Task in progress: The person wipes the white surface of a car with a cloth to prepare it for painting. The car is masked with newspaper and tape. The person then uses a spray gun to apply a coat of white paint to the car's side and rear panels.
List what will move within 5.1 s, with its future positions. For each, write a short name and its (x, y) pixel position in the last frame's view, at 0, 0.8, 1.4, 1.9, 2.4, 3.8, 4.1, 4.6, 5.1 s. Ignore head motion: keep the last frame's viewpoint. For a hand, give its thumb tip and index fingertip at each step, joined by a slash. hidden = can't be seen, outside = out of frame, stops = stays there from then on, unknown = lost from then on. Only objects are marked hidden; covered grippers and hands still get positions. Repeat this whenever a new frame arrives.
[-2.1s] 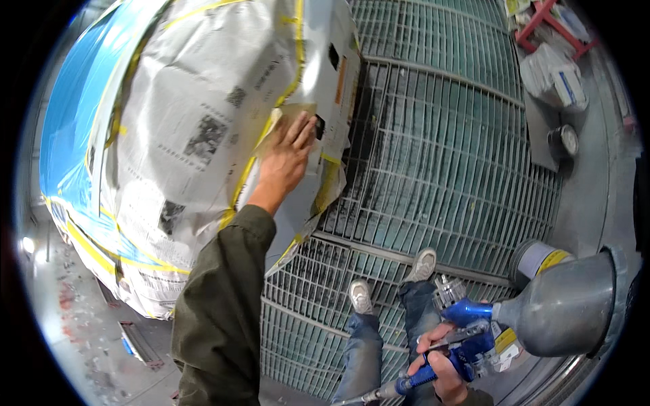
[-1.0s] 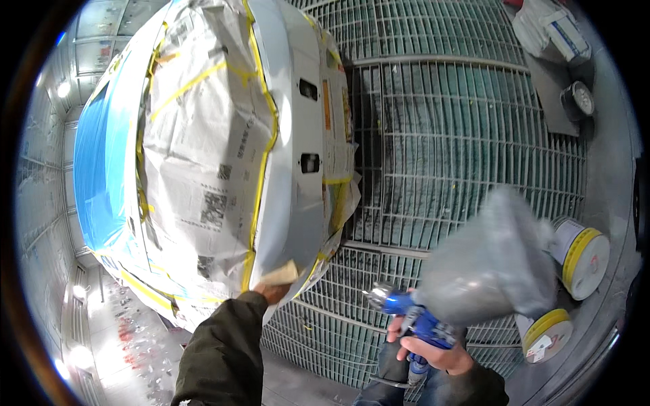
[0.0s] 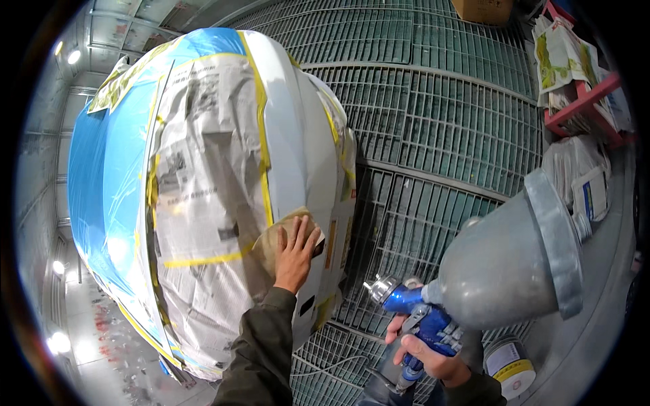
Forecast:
beige wiping cloth: (276, 242) (302, 166) (254, 51) (207, 53) (218, 59) (405, 202) (460, 165) (242, 271) (327, 236)
blue spray gun with gray cup: (439, 299) (423, 66) outside outside outside outside outside (194, 14) (199, 149)
gray air hose: (340, 362) (408, 105) outside outside outside (342, 34) (319, 83) (242, 123) (381, 283)
left hand: (307, 245)/(315, 225) (318, 173)/(321, 162) (277, 44)/(273, 40) (228, 50)/(220, 47) (241, 53)/(239, 53) (414, 180)/(417, 186) (443, 178)/(448, 178) (235, 300)/(241, 297) (326, 249)/(333, 246)
right hand: (402, 337)/(393, 323) (424, 82)/(410, 88) outside outside outside outside outside (197, 5)/(225, 36) (214, 175)/(260, 166)

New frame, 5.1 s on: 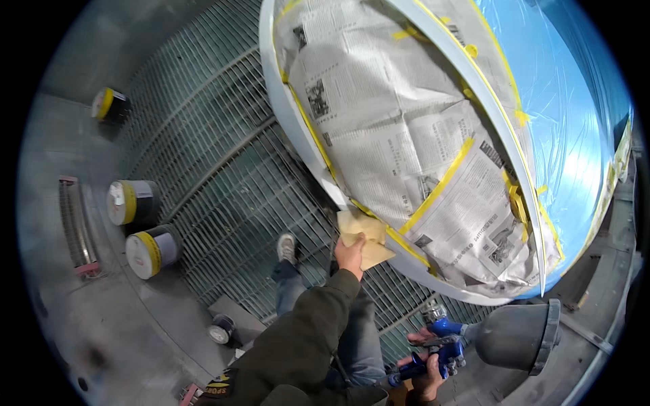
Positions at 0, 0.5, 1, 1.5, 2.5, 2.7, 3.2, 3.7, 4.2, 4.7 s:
beige wiping cloth: (366, 238) (299, 162) (434, 46) outside (519, 196) (528, 246) (505, 205) (338, 69) outside outside
blue spray gun with gray cup: (464, 335) (476, 365) (504, 365) (535, 317) (479, 379) (468, 393) (484, 392) (484, 294) (198, 94) (149, 6)
gray air hose: (340, 365) (325, 331) hidden hidden hidden hidden hidden hidden hidden hidden
left hand: (357, 233)/(355, 230) (292, 152)/(297, 141) (431, 70)/(449, 40) (385, 24)/(405, 10) (507, 222)/(528, 221) (517, 258)/(531, 261) (490, 208)/(510, 218) (316, 61)/(329, 63) outside outside
right hand: (436, 356)/(429, 332) (442, 374)/(439, 344) (467, 355)/(460, 333) (493, 286)/(471, 277) (473, 364)/(482, 351) (464, 382)/(467, 368) (469, 374)/(461, 354) (410, 219)/(388, 209) (180, 69)/(194, 73) (158, 3)/(162, 6)

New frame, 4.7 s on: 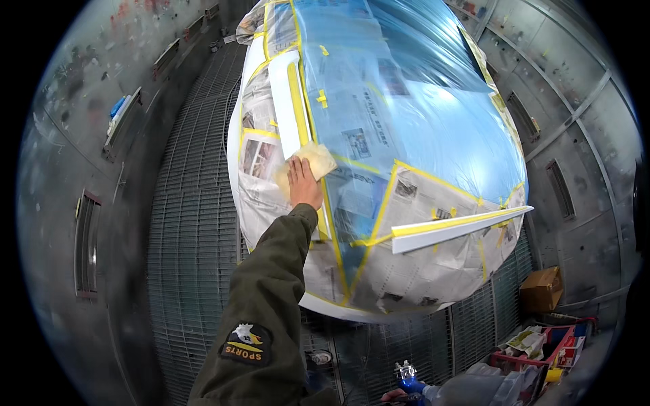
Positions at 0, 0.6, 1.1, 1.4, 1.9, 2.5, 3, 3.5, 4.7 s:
beige wiping cloth: (309, 165) (295, 80) (296, 69) (297, 109) (316, 238) (318, 374) (396, 399) outside hidden
blue spray gun with gray cup: (437, 392) (396, 292) (385, 311) (374, 329) (385, 349) (465, 322) (543, 308) (556, 345) (593, 258)
left hand: (317, 179)/(302, 159) (301, 89)/(292, 75) (304, 77)/(302, 71) (298, 127)/(304, 109) (303, 253)/(327, 239) (316, 385)/(313, 371) outside/(386, 405) (486, 405)/(487, 402) (497, 334)/(492, 334)
right hand: (394, 399)/(389, 397) (335, 291)/(333, 294) (324, 308)/(322, 312) (322, 327)/(322, 328) (352, 345)/(355, 334) (459, 345)/(455, 332) (534, 333)/(531, 320) (555, 358)/(551, 351) (590, 263)/(587, 257)

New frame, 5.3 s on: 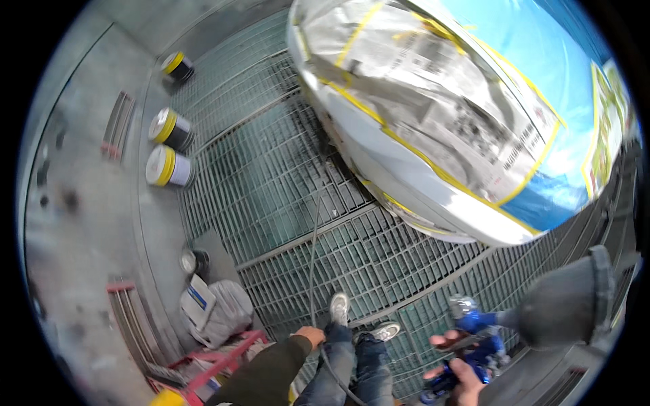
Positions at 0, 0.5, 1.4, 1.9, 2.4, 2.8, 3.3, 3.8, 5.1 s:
beige wiping cloth: hidden (330, 386) (267, 301) (279, 350) (290, 386) (303, 380) (365, 400) hidden hidden
blue spray gun with gray cup: (496, 327) (370, 276) (356, 270) (336, 270) (302, 259) (310, 277) (451, 356) (545, 337) (590, 259)
gray air hose: (314, 310) (276, 312) (264, 277) (249, 281) (226, 286) (231, 275) (357, 299) (434, 302) (511, 294)
left hand: (317, 347)/(324, 341) (356, 365)/(368, 357) (317, 337)/(339, 310) (291, 342)/(300, 323) (310, 368)/(321, 351) (324, 362)/(337, 346) (389, 390)/(401, 379) (376, 365)/(377, 358) (440, 333)/(438, 329)
right hand: (452, 357)/(456, 327) (354, 320)/(352, 298) (335, 330)/(356, 294) (310, 324)/(327, 293) (274, 311)/(292, 286) (274, 320)/(291, 294) (418, 376)/(432, 333) (535, 344)/(531, 336) (586, 274)/(581, 270)

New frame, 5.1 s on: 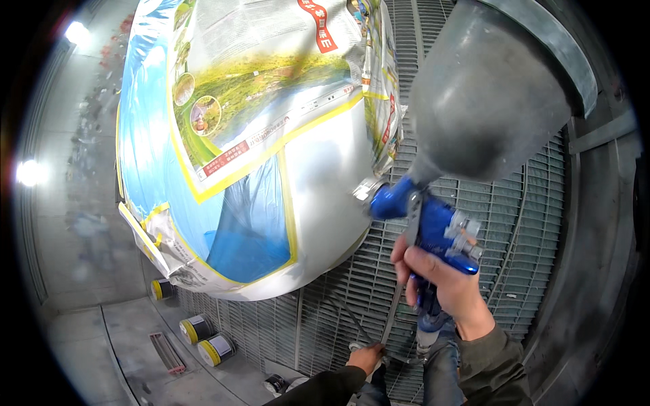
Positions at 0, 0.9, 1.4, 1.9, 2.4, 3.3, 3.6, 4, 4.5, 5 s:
beige wiping cloth: hidden hidden hidden hidden hidden hidden (333, 351) (340, 352) (333, 351) (340, 339)
blue spray gun with gray cup: (421, 188) (413, 251) (468, 219) (459, 280) (325, 363) (400, 291) (409, 264) (368, 287) (390, 282) (416, 236)
gray air hose: (357, 325) (354, 332) (359, 341) (348, 356) (321, 368) (327, 326) (343, 341) (326, 341) (317, 334) (360, 325)
left hand: (383, 354)/(384, 348) (375, 365)/(375, 361) (378, 363)/(379, 357) (373, 367)/(374, 363) (371, 382)/(373, 376) (342, 342)/(340, 339) (331, 343)/(329, 341) (341, 343)/(338, 340) (334, 342)/(330, 338) (340, 331)/(336, 328)
right hand: (413, 251)/(403, 248) (401, 293)/(394, 294) (453, 247)/(448, 232) (435, 308)/(438, 284) (322, 386)/(325, 367) (398, 304)/(394, 298) (401, 281)/(399, 275) (374, 300)/(371, 296) (387, 295)/(383, 291) (412, 255)/(408, 254)

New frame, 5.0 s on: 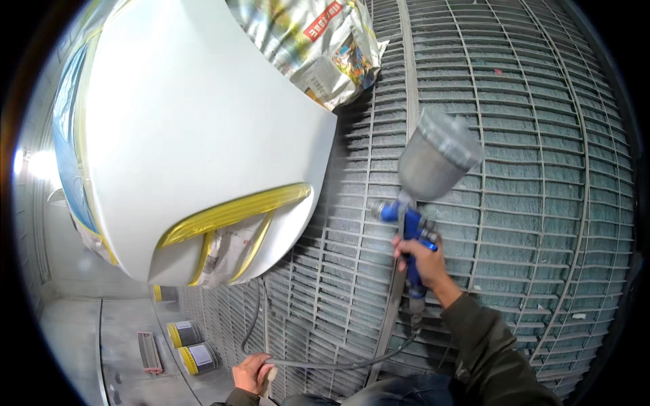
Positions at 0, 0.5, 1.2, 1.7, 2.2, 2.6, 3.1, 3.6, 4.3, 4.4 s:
beige wiping cloth: (270, 377) (294, 376) (244, 393) (182, 394) (161, 376) (158, 359) (150, 347) (147, 348) (145, 352) (146, 354)
blue spray gun with gray cup: (410, 205) (410, 158) (252, 307) (124, 356) (169, 349) (146, 336) (144, 320) (112, 316) (90, 299) (83, 302)
gray air hose: (289, 363) (310, 356) (229, 386) (168, 384) (157, 366) (151, 347) (143, 338) (133, 335) (126, 338) (128, 340)
left hand: (273, 364)/(268, 358) (300, 359)/(295, 350) (243, 379)/(237, 372) (183, 385)/(179, 379) (164, 369)/(162, 363) (162, 353)/(159, 347) (154, 343)/(152, 338) (150, 342)/(149, 337) (149, 346)/(148, 341) (150, 348)/(149, 342)
right hand: (403, 242)/(397, 242) (418, 206)/(412, 198) (270, 344)/(272, 316) (150, 370)/(156, 361) (173, 359)/(182, 355) (152, 344)/(157, 342) (146, 327)/(150, 326) (120, 326)/(124, 328) (100, 314)/(105, 316) (96, 320)/(102, 322)

